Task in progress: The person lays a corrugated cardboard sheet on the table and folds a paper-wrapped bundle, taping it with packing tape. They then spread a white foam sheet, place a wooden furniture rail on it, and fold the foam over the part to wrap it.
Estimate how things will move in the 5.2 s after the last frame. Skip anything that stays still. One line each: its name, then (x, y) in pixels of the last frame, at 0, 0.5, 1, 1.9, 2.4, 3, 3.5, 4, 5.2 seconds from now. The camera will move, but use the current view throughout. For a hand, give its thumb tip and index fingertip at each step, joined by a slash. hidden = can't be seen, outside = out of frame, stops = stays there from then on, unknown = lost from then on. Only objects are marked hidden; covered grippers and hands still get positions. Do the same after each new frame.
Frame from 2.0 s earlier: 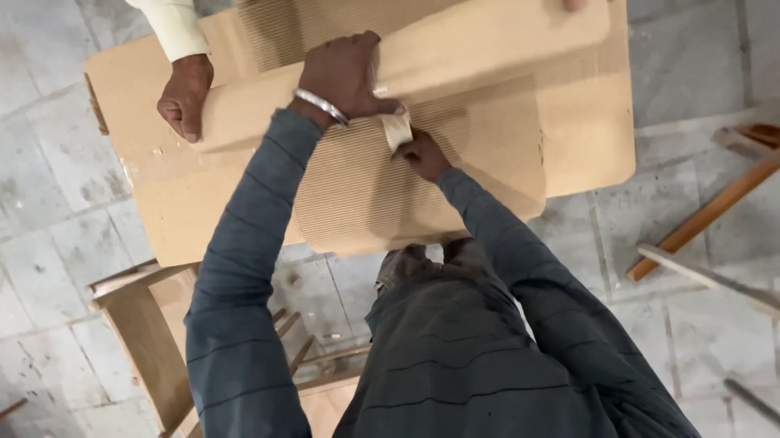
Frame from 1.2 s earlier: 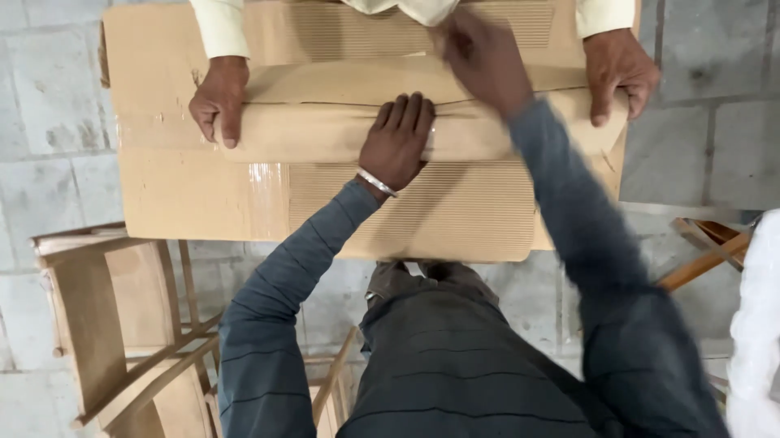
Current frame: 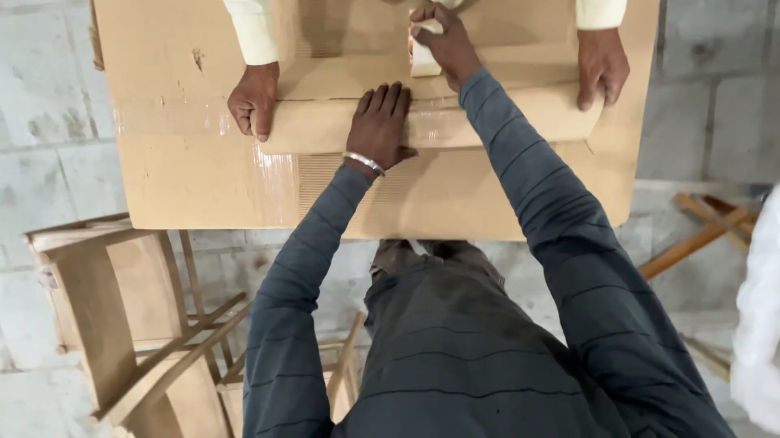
paper-wrapped bundle: (427, 107) (446, 128) (511, 149) (511, 149) (511, 149) (511, 149) (440, 163) (420, 142) (370, 166)
roll of packing tape: (424, 49) (445, 179) (464, 202) (467, 206) (525, 219) (563, 198) (594, 181) stops
left hand: (413, 154)/(403, 89) (420, 143)/(428, 97) (476, 161)/(479, 151) (482, 161)/(480, 160) (457, 168)/(477, 155) (393, 153)/(381, 147) (388, 163)/(399, 167) (373, 143)/(401, 153) (296, 125)/(281, 133)
right hand: (412, 37)/(417, 27) (438, 168)/(442, 163) (469, 168)/(479, 156) (476, 178)/(480, 174) (542, 210)/(542, 206) (572, 160)/(623, 134) (549, 107)/(556, 101) (542, 110)/(547, 109) (539, 94)/(578, 67)

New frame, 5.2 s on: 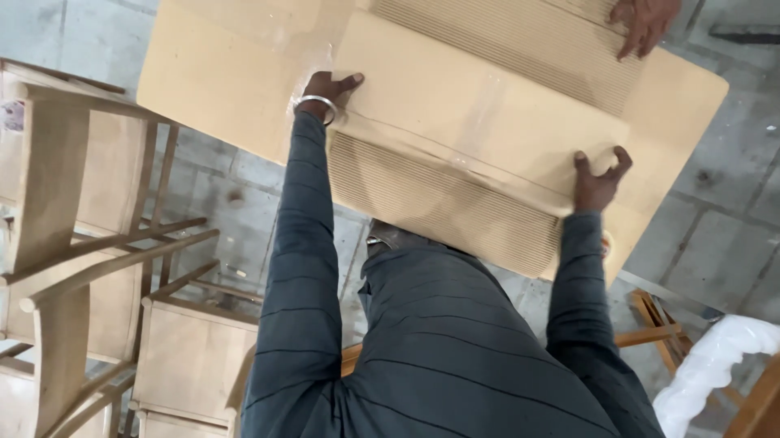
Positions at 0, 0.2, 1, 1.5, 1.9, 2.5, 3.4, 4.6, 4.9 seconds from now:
paper-wrapped bundle: (475, 119) (470, 109) (289, 124) (229, 131) (228, 137) (268, 138) (357, 148) (270, 146) (232, 144)
left hand: (356, 74)/(333, 76) (364, 81)/(357, 83) (417, 126)/(346, 94) (417, 129)/(366, 100) (422, 121)/(370, 91) (423, 116)/(380, 94) (416, 110)/(373, 86) (413, 96)/(366, 76) (380, 118)/(319, 125)
right hand: (583, 156)/(625, 148) (602, 158)/(609, 150) (379, 108)/(351, 64) (374, 108)/(371, 77) (369, 97)/(373, 78) (370, 93)/(378, 72) (394, 44)/(395, 23) (367, 60)/(383, 58) (367, 55)/(381, 56)

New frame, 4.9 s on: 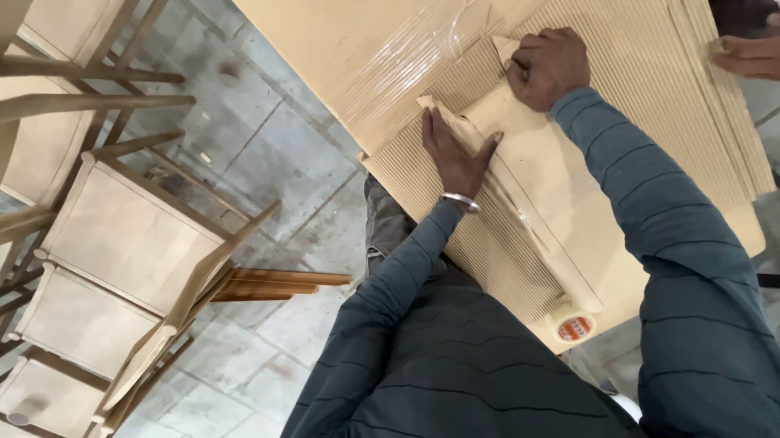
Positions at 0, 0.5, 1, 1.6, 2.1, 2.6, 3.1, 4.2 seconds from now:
paper-wrapped bundle: (555, 189) (556, 195) (555, 202) (556, 211) (661, 254) (713, 210) (741, 216) outside
left hand: (498, 140)/(432, 111) (491, 147)/(475, 111) (517, 143)/(511, 82) (500, 141)/(499, 97) (544, 171)/(543, 133) (542, 177)/(528, 161) (665, 204)/(698, 90) outside
right hand: (511, 69)/(523, 77) (505, 75)/(519, 81) (512, 86)/(520, 75) (623, 284)/(630, 286) (758, 330)/(764, 315) outside (776, 250)/outside outside

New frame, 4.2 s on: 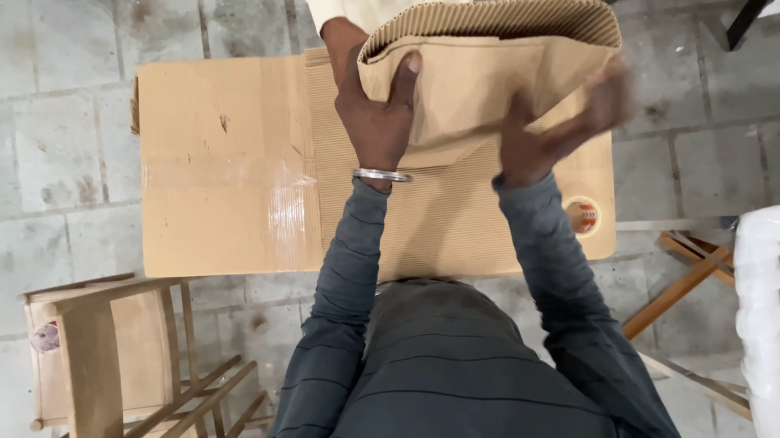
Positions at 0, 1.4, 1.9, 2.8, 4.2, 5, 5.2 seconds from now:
paper-wrapped bundle: (469, 85) (455, 76) (440, 78) (444, 78) (446, 85) (430, 82) (435, 84)
left hand: (414, 58)/(389, 46) (437, 119)/(424, 45) (384, 102)/(396, 54) (435, 116)/(456, 22) (446, 119)/(444, 33) (418, 48)/(342, 8) (422, 53)/(386, 19)
right hand: (512, 86)/(586, 67) (444, 114)/(465, 43) (454, 112)/(471, 33) (440, 106)/(460, 35) (468, 47)/(486, 29) (456, 66)/(481, 25) (445, 77)/(478, 33)

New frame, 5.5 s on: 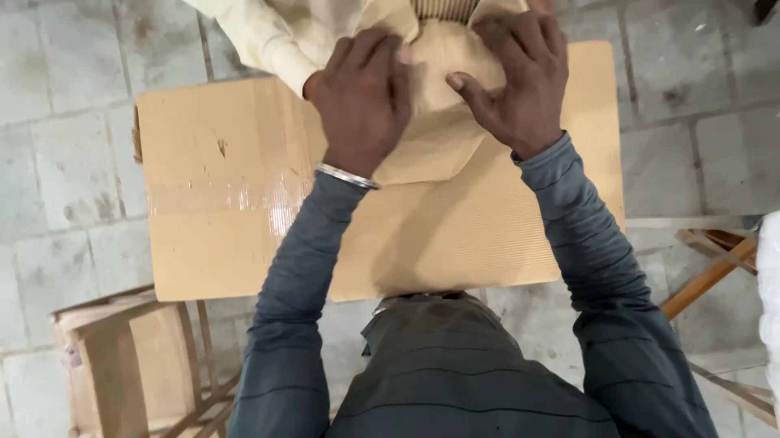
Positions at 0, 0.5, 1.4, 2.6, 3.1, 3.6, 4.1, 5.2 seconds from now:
paper-wrapped bundle: (439, 91) (487, 88) (527, 127) (503, 113) (492, 100) (512, 104) (537, 110) (485, 112)
roll of packing tape: (598, 215) (598, 215) (598, 215) (598, 215) (598, 215) (598, 215) hidden (612, 16)
left hand: (404, 58)/(392, 30) (398, 9)/outside (422, 41)/(459, 11) (476, 124)/(462, 58) (510, 136)/(473, 4) (494, 124)/(471, 29) (485, 115)/(498, 37) (482, 98)/(482, 50)
right hand: (447, 73)/(477, 32) (514, 6)/outside (521, 38)/(519, 18) (487, 138)/(482, 14) (468, 108)/(473, 6) (473, 123)/(479, 16) (467, 108)/(497, 19) (584, 54)/(574, 39)

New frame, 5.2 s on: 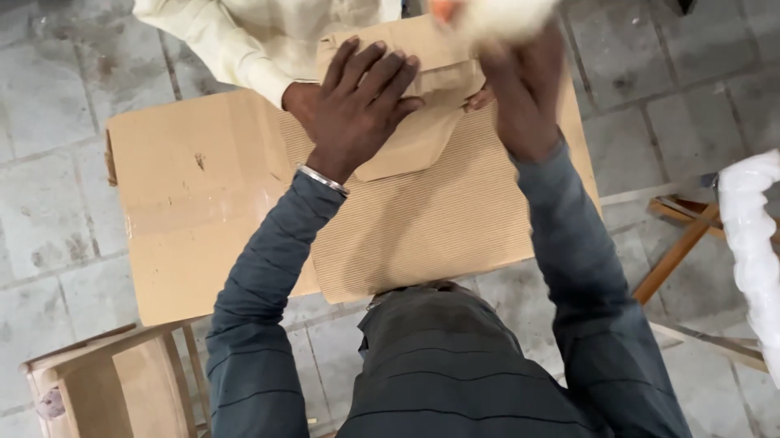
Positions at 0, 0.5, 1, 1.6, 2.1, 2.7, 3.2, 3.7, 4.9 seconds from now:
paper-wrapped bundle: (408, 97) (401, 123) (401, 123) (446, 118) (420, 119) (424, 16) (441, 17) (411, 101) (393, 131)
roll of packing tape: (494, 15) (401, 12) (489, 89) (479, 151) (463, 137) (440, 173) (426, 154) (437, 148) (412, 110)
right hand: (486, 49)/(479, 39) (407, 51)/(408, 2) (516, 94)/(485, 62) (485, 177)/(496, 135) (466, 163)/(491, 117) (455, 184)/(440, 181) (429, 143)/(419, 148) (432, 133)/(424, 139) (423, 95)/(417, 100)

